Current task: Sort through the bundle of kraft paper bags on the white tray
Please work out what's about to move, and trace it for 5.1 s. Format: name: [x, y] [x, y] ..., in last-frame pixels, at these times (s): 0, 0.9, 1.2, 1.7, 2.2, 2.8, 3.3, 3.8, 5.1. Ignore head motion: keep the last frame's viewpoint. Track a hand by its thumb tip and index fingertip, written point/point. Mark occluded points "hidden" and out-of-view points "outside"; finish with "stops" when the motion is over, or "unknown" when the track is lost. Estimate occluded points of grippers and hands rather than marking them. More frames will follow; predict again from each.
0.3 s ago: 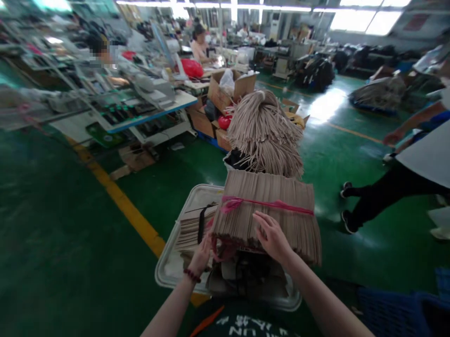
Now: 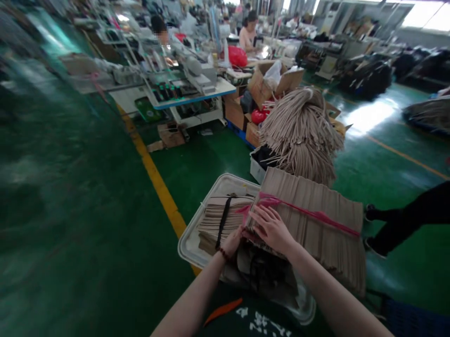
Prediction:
bundle of kraft paper bags tied with pink ribbon: [307, 223] [277, 211] [277, 211] [285, 213] [293, 215] [297, 216] [294, 213] [295, 214] [299, 214]

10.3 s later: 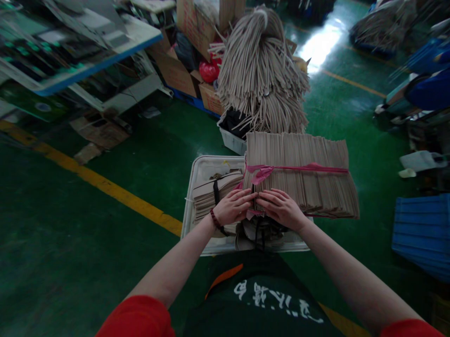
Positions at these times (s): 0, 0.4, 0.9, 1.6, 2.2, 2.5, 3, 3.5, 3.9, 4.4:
left hand: [248, 212]/[253, 208] [248, 213]/[254, 207] [248, 211]/[256, 204] [248, 209]/[258, 200] [248, 208]/[259, 200] [249, 210]/[258, 200] [250, 209]/[258, 201] [252, 209]/[263, 197] stops

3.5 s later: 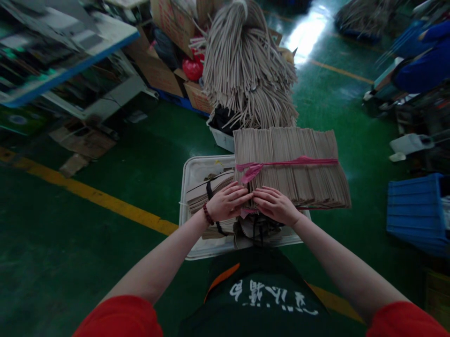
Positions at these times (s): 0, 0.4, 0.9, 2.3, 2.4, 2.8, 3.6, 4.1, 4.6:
left hand: [243, 209]/[253, 196] [241, 206]/[253, 197] [243, 207]/[254, 197] [246, 206]/[255, 196] [247, 205]/[255, 196] stops

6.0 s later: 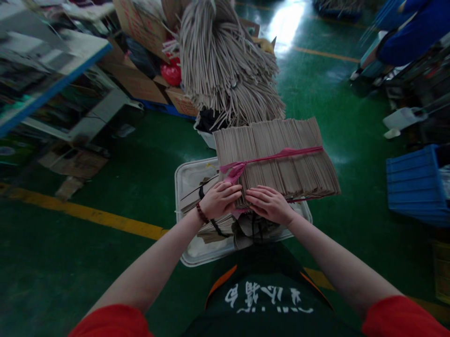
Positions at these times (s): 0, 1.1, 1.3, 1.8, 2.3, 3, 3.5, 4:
left hand: [235, 202]/[242, 196] [235, 201]/[242, 194] [235, 201]/[243, 193] [235, 200]/[245, 192] [236, 201]/[244, 193] [239, 201]/[250, 189] stops

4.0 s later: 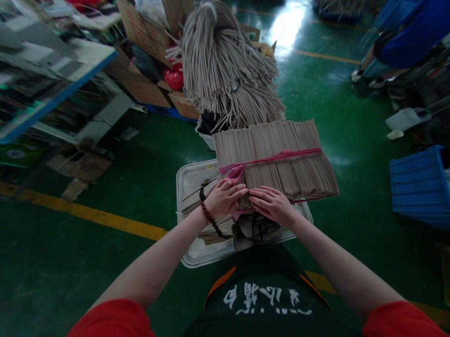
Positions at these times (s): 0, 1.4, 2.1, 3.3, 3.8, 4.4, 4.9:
left hand: [239, 201]/[249, 190] [240, 200]/[249, 190] [241, 200]/[252, 189] [243, 198]/[253, 187] [243, 197]/[253, 188] [246, 194]/[253, 188] [246, 194]/[257, 185]
right hand: [257, 208]/[248, 200] [259, 207]/[251, 198] [260, 206]/[252, 199] [261, 206]/[252, 198] [261, 206]/[252, 198] [262, 206]/[252, 198] [266, 205]/[258, 196]

